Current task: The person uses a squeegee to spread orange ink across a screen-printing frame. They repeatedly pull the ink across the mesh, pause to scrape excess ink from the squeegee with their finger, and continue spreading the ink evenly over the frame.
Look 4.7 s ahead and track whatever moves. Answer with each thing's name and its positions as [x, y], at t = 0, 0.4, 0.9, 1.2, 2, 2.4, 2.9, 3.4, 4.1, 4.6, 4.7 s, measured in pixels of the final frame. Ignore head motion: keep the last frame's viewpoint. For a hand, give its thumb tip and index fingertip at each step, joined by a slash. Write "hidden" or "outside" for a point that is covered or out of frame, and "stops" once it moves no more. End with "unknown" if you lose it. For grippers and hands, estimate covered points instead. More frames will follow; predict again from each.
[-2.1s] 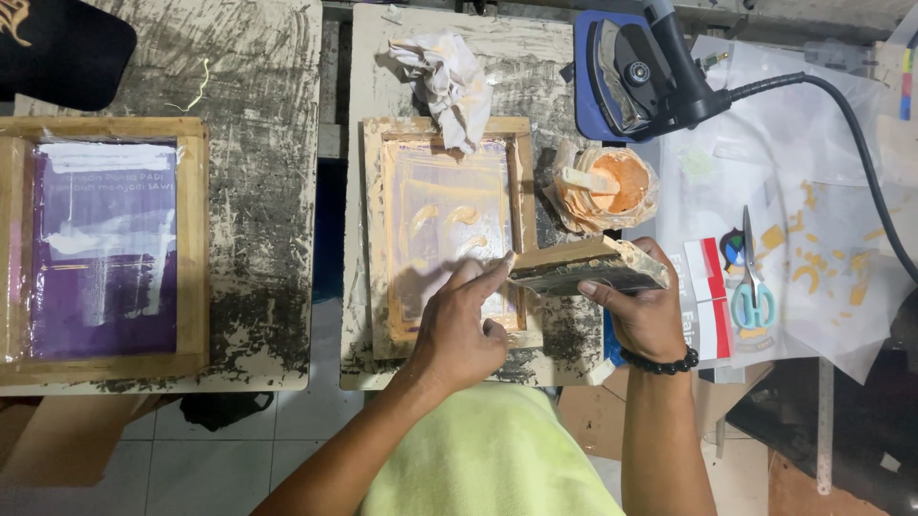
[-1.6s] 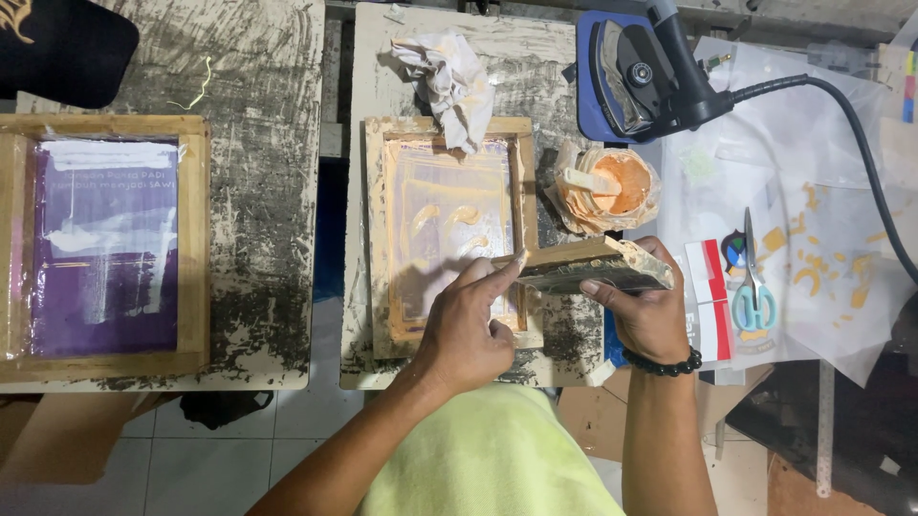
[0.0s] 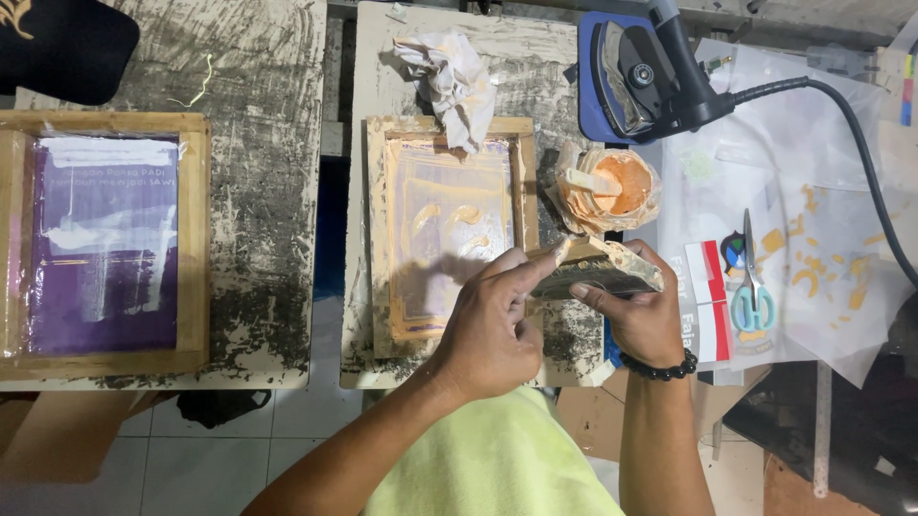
squeegee with metal handle: [597, 271] [592, 274] [613, 274] [606, 278] [590, 268] [573, 280] [538, 276] [490, 205] [471, 182] [466, 200] [464, 193]
left hand: [522, 329]/[564, 250] [530, 333]/[572, 250] [424, 307]/[440, 239] [426, 300]/[442, 230] [431, 298]/[436, 294] [416, 291]/[428, 257] [411, 286]/[402, 245] [412, 286]/[402, 247] [405, 285]/[400, 249] stops
right hand: [563, 287]/[592, 265] [554, 288]/[582, 263] [602, 291]/[634, 269] [601, 293]/[634, 272] [594, 281]/[611, 252] [587, 269]/[598, 257] [536, 250]/[552, 240] [499, 235]/[509, 218] [464, 205]/[466, 190] [445, 206]/[437, 197] [445, 201]/[438, 184]

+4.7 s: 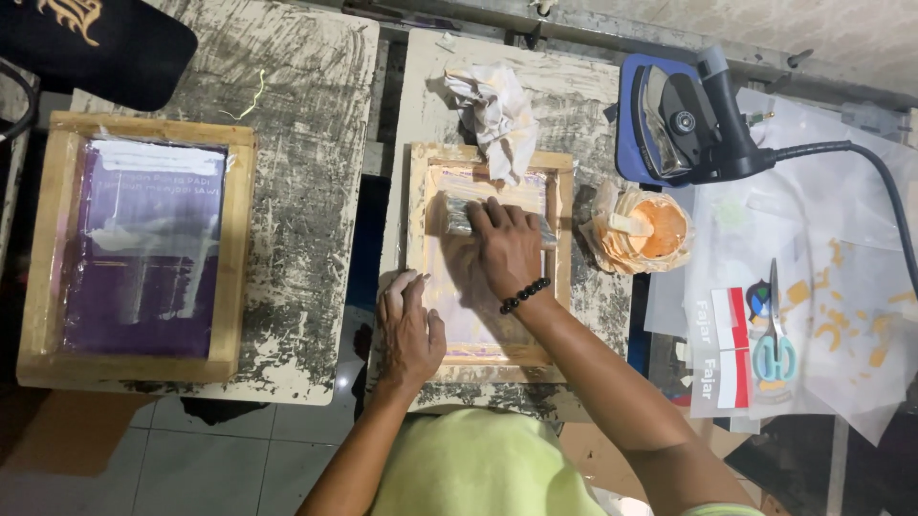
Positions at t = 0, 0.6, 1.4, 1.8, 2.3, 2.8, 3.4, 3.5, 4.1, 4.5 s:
squeegee with metal handle: [498, 221] [498, 193] [502, 189] [511, 195] [512, 204] [509, 217] [516, 195] [503, 190] [501, 184] [502, 215]
right hand: [478, 227]/[473, 210] [475, 195]/[470, 184] [481, 191]/[475, 185] [486, 200]/[479, 189] [492, 209]/[488, 208] [491, 216]/[482, 212] [493, 198]/[487, 191] [486, 191]/[481, 192] [486, 199]/[484, 196] [486, 222]/[475, 220]

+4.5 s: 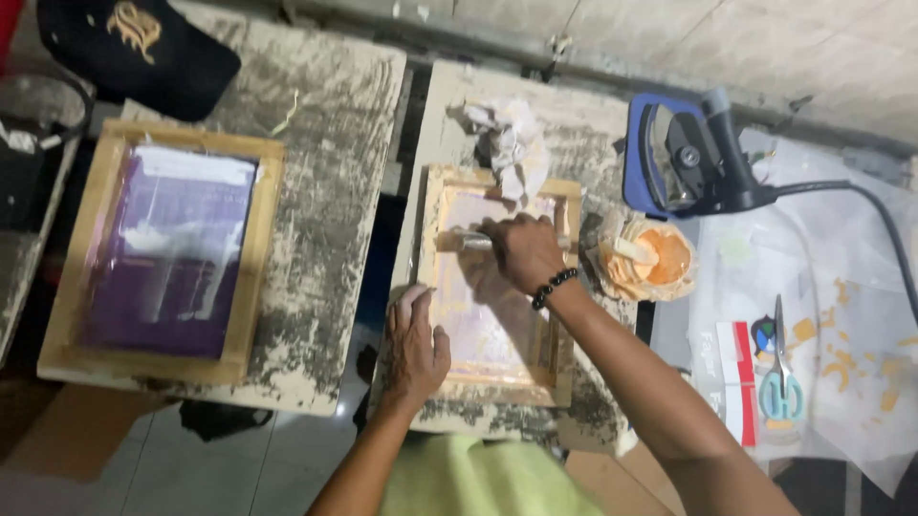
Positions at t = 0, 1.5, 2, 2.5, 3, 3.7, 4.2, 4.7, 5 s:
squeegee with metal handle: [514, 241] [501, 239] [500, 243] [494, 256] [472, 264] [477, 275] [492, 278] [509, 230] [520, 217]
right hand: [498, 246]/[488, 244] [483, 245]/[477, 243] [482, 253]/[469, 253] [477, 273]/[472, 278] [463, 289]/[467, 294] [466, 300]/[473, 305] [477, 308]/[489, 308] [485, 243]/[480, 240] [509, 230]/[503, 226]

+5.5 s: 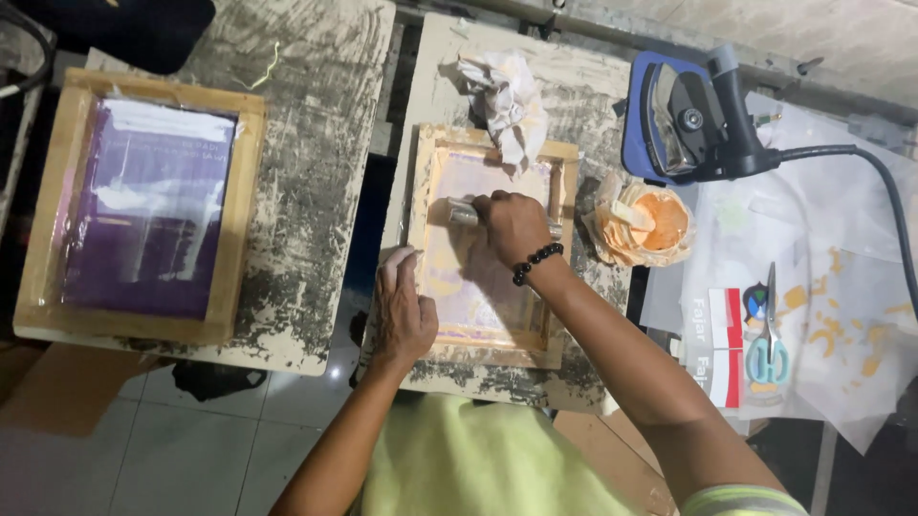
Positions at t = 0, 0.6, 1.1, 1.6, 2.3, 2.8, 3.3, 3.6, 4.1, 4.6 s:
squeegee with metal handle: [503, 221] [504, 224] [501, 229] [503, 229] [508, 184] [511, 196] [513, 202] [505, 220] [497, 237] [509, 199]
right hand: [486, 219]/[482, 218] [484, 223]/[481, 224] [487, 231]/[480, 227] [488, 231]/[477, 223] [495, 187]/[488, 180] [493, 196]/[488, 190] [496, 198]/[490, 191] [490, 227]/[481, 222] [485, 237]/[472, 227] [503, 193]/[499, 203]

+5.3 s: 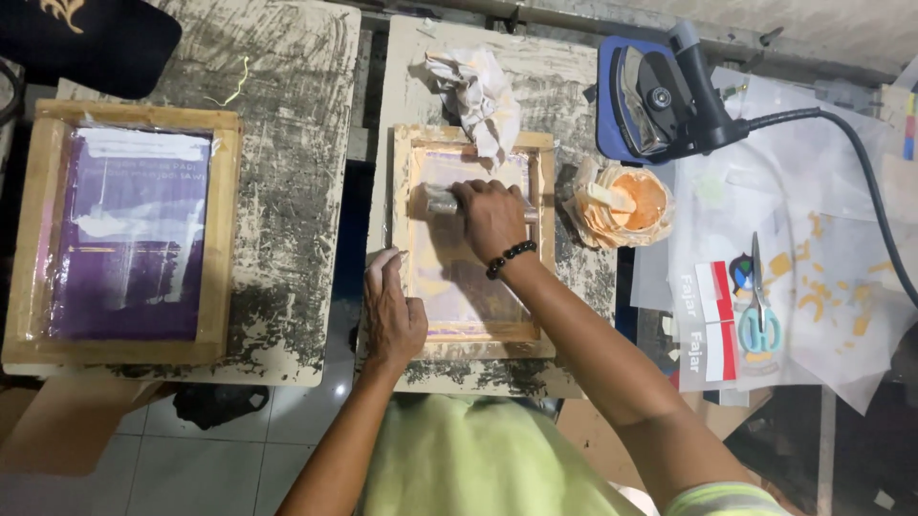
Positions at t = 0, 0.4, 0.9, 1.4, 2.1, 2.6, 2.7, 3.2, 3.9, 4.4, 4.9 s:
squeegee with metal handle: [480, 206] [493, 197] [476, 261] [470, 181] [474, 237] [488, 187] [484, 217] [476, 213] [481, 225] [479, 297] [493, 266]
right hand: [464, 207]/[456, 200] [478, 201]/[469, 196] [461, 265]/[453, 265] [460, 188]/[454, 187] [461, 242]/[449, 233] [479, 193]/[477, 195] [472, 222]/[470, 229] [462, 216]/[456, 212] [470, 228]/[465, 230] [461, 305]/[467, 306] [484, 274]/[484, 250]

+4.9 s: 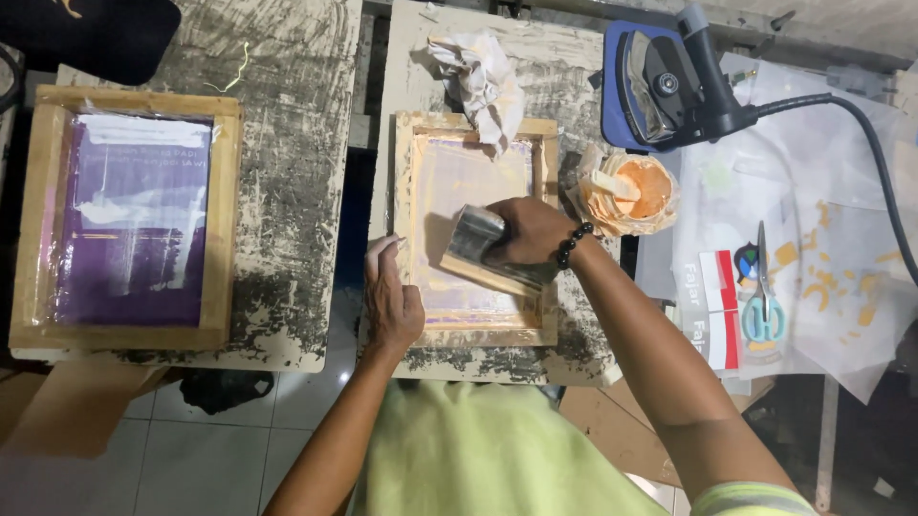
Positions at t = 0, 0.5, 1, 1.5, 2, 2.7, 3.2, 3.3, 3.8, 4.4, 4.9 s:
squeegee with metal handle: [496, 254] [481, 259] [485, 169] [498, 191] [500, 181] [485, 267] [505, 225] [519, 234] [532, 246] stops
left hand: [401, 289]/[406, 241] [401, 292]/[405, 239] [402, 290]/[403, 240] [403, 289]/[405, 237] [405, 291]/[406, 239] [405, 288]/[405, 238] [404, 279]/[402, 239] [407, 276]/[402, 239] [405, 276]/[396, 241] [407, 303]/[382, 271] [407, 309]/[386, 278]
right hand: [487, 262]/[487, 238] [469, 272]/[464, 248] [478, 181]/[478, 149] [488, 199]/[478, 185] [488, 183]/[481, 177] [468, 272]/[463, 273] [504, 230]/[510, 195] [519, 228]/[533, 206] [531, 237]/[555, 222] [524, 313]/[546, 320] [542, 294]/[548, 310]

